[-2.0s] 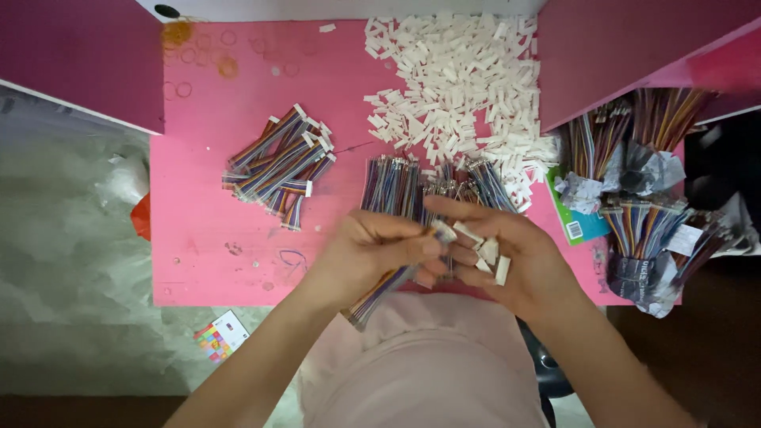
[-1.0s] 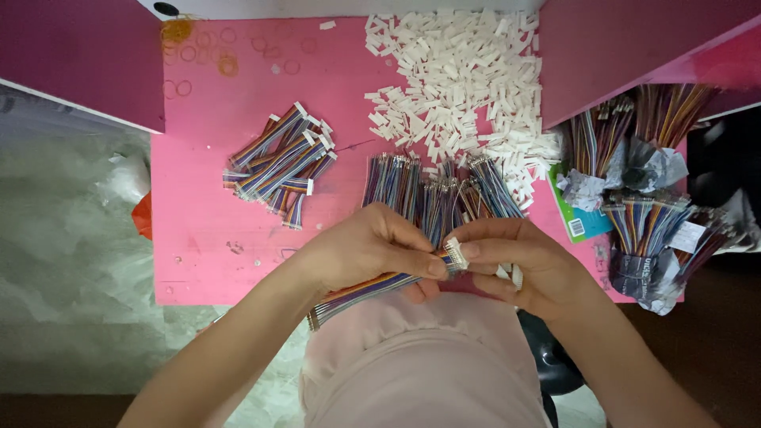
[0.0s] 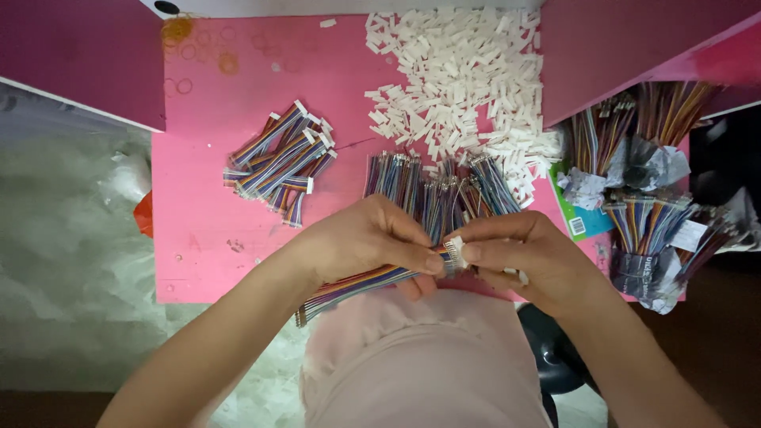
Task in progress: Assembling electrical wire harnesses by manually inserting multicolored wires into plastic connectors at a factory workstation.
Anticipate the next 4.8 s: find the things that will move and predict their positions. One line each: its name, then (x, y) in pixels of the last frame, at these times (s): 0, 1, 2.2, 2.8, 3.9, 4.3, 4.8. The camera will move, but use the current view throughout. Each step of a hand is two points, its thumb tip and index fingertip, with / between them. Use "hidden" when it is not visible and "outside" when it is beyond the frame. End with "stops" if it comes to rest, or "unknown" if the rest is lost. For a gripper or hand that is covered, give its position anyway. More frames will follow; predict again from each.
multicolored ribbon cable: (373, 281) (375, 282) (372, 276) (373, 287) (409, 230) (417, 229) (302, 150)
handful of white plastic connectors: (516, 273) (505, 244) (501, 248) (495, 245) (482, 228) (483, 230) (494, 237)
white plastic connector: (457, 250) (453, 253) (447, 250) (444, 248) (438, 222) (441, 226) hidden
left hand: (437, 266)/(437, 274) (436, 268)/(435, 275) (425, 257)/(425, 270) (434, 259)/(430, 273) (424, 240)/(411, 247) (425, 238)/(415, 238) (325, 159)/(314, 167)
right hand: (473, 252)/(455, 244) (462, 254)/(456, 246) (458, 254)/(451, 244) (453, 252)/(445, 244) (450, 224)/(442, 217) (453, 227)/(445, 229) (479, 185)/(460, 201)

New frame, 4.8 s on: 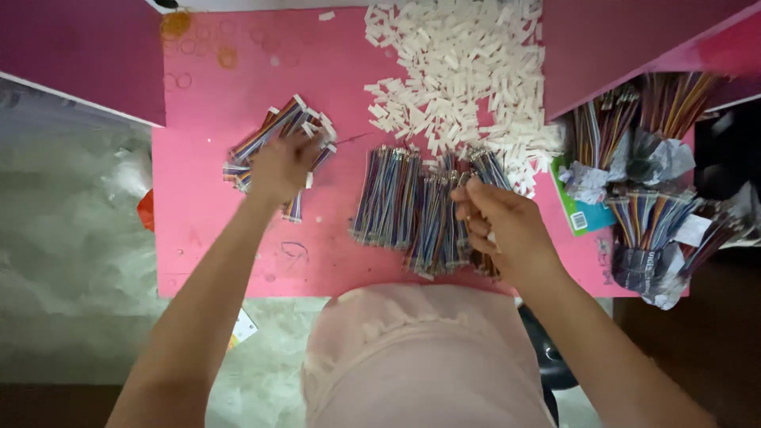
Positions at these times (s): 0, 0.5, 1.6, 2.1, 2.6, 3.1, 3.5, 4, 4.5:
multicolored ribbon cable: (297, 152) (277, 163) stops
multicolored ribbon cable: hidden hidden (398, 185) (401, 260) (405, 264) (402, 263) (396, 265) (391, 262) (384, 275)
handful of white plastic connectors: (491, 238) (472, 249) hidden (492, 248) hidden hidden hidden (476, 237) (483, 239)
left hand: (322, 160)/(311, 168) (390, 251)/(379, 253) (419, 223)/(427, 225) (425, 221)/(432, 230) (437, 234)/(444, 235) (436, 231)/(441, 238) (430, 222)/(441, 232) (425, 220)/(436, 222) (422, 245)/(431, 252)
right hand: (475, 186)/(457, 202) (448, 213)/(435, 224) (422, 248)/(418, 254) (468, 193)/(471, 236) (454, 193)/(448, 222) (457, 201)/(460, 235) (451, 200)/(433, 210) (478, 200)/(439, 189) (454, 254)/(444, 243)

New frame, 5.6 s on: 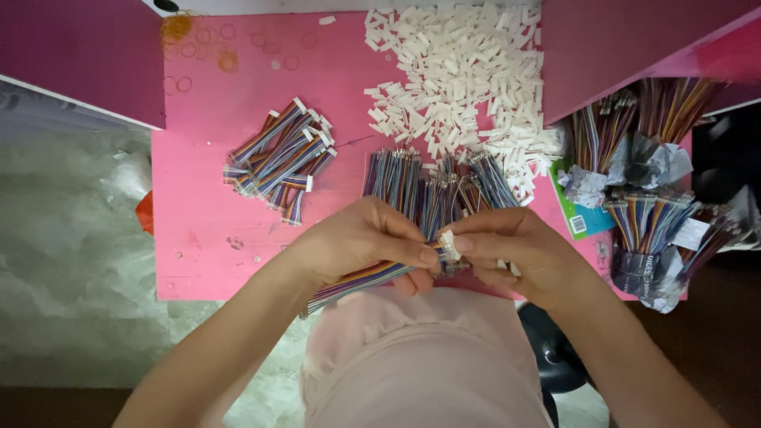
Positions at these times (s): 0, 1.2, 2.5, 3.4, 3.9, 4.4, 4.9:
multicolored ribbon cable: (375, 277) (378, 278) (410, 241) (296, 163) stops
handful of white plastic connectors: (509, 265) (494, 234) (484, 234) (486, 244) hidden hidden hidden
left hand: (429, 257)/(433, 266) (432, 260)/(429, 269) (430, 251)/(420, 268) (387, 243)/(377, 228) (381, 223)/(374, 224) (411, 234)/(421, 226) (398, 166)/(411, 168)
right hand: (465, 243)/(447, 239) (457, 244)/(446, 235) (447, 240)/(442, 235) (461, 203)/(451, 212) (424, 223)/(411, 231) (431, 235)/(427, 247) (416, 261)/(424, 272)

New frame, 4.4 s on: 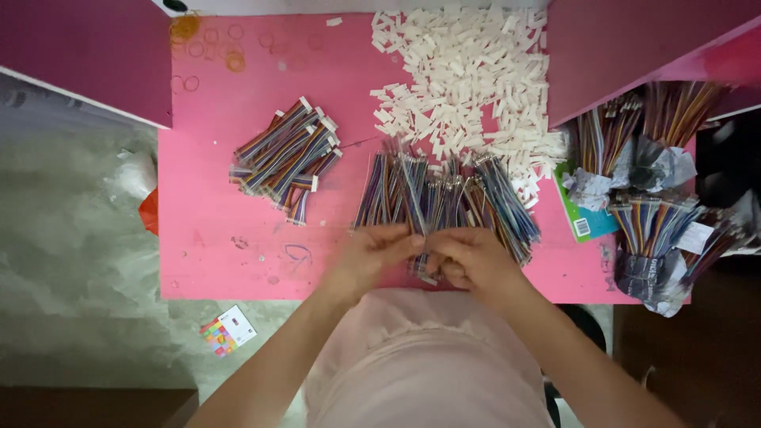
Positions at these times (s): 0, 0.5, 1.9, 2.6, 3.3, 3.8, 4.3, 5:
multicolored ribbon cable: (411, 200) (407, 202) (402, 269) (393, 287) (378, 287) stops
handful of white plastic connectors: hidden hidden (490, 247) (502, 280) (511, 276) (515, 278) (503, 254) (496, 248)
left hand: (417, 241)/(426, 232) (405, 174)/(418, 175) (436, 231)/(444, 236) (435, 261)/(443, 267) (433, 270)/(436, 279) stops
right hand: (436, 242)/(432, 254) (422, 268)/(430, 279) (478, 220)/(454, 204) (459, 261)/(436, 234) (467, 256)/(449, 251) (468, 254)/(450, 247) (461, 263)/(451, 254) (458, 255)/(450, 248)

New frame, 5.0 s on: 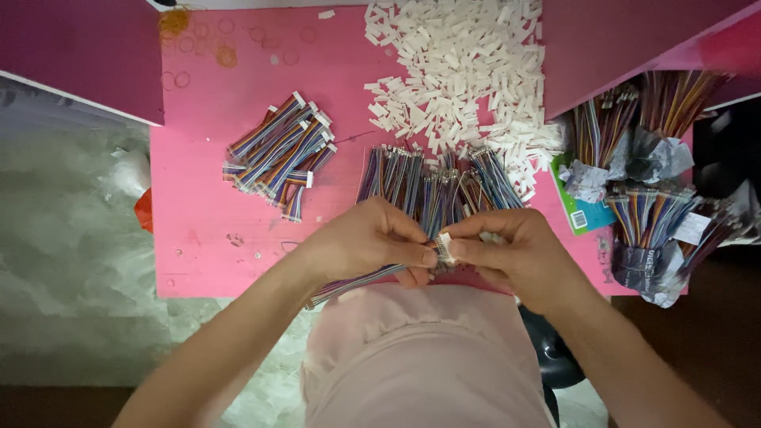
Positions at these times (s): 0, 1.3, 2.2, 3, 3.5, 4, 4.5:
multicolored ribbon cable: (372, 276) (412, 241) (409, 234) (279, 136) stops
multicolored ribbon cable: hidden hidden hidden hidden (436, 187) (420, 167) (410, 258)
white plastic connector: (446, 246) (443, 232) (434, 227) hidden hidden hidden hidden
left hand: (431, 262)/(430, 272) (424, 239)/(429, 258) (424, 238)/(415, 242) (401, 238)/(379, 212) (418, 221)/(412, 188) (435, 206)/(443, 206) (433, 211)/(440, 215)
right hand: (456, 246)/(448, 239) (452, 233)/(443, 230) (446, 228)/(436, 227) (472, 188)/(458, 195) (421, 208)/(419, 229) (432, 244)/(458, 259) (460, 178)/(477, 218)

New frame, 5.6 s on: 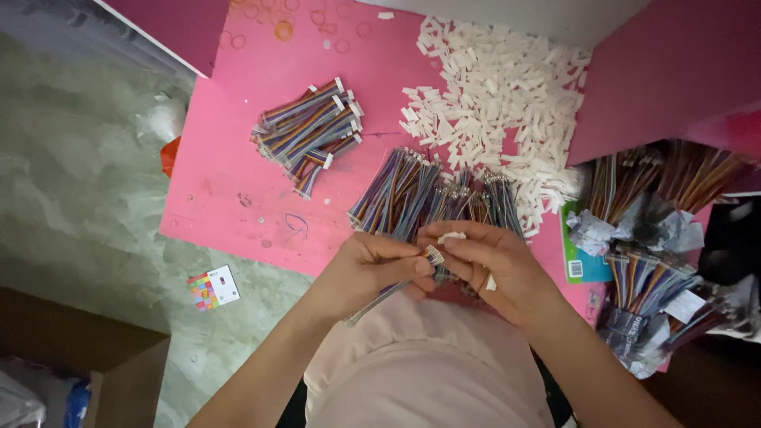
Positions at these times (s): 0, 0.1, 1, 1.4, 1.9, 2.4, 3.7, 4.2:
multicolored ribbon cable: (390, 289) (387, 295) (376, 293) (377, 290) (375, 291) (380, 292) (420, 262) (417, 260)
handful of white plastic connectors: (490, 282) (491, 287) (507, 285) (515, 294) hidden hidden hidden hidden
white plastic connector: (452, 237) (441, 243) (449, 262) (454, 265) (451, 267) (449, 265) (454, 257) (451, 253)
left hand: (421, 263)/(431, 267) (420, 268)/(428, 273) (425, 276)/(430, 285) (436, 277)/(436, 286) (436, 280)/(431, 292) (436, 280)/(423, 291) (439, 268)/(429, 291) (441, 274)/(424, 275)
right hand: (455, 241)/(434, 229) (453, 242)/(432, 236) (462, 263)/(449, 255) (468, 266)/(453, 258) (464, 266)/(449, 260) (460, 263)/(446, 261) (462, 256)/(451, 253) (460, 253)/(449, 250)

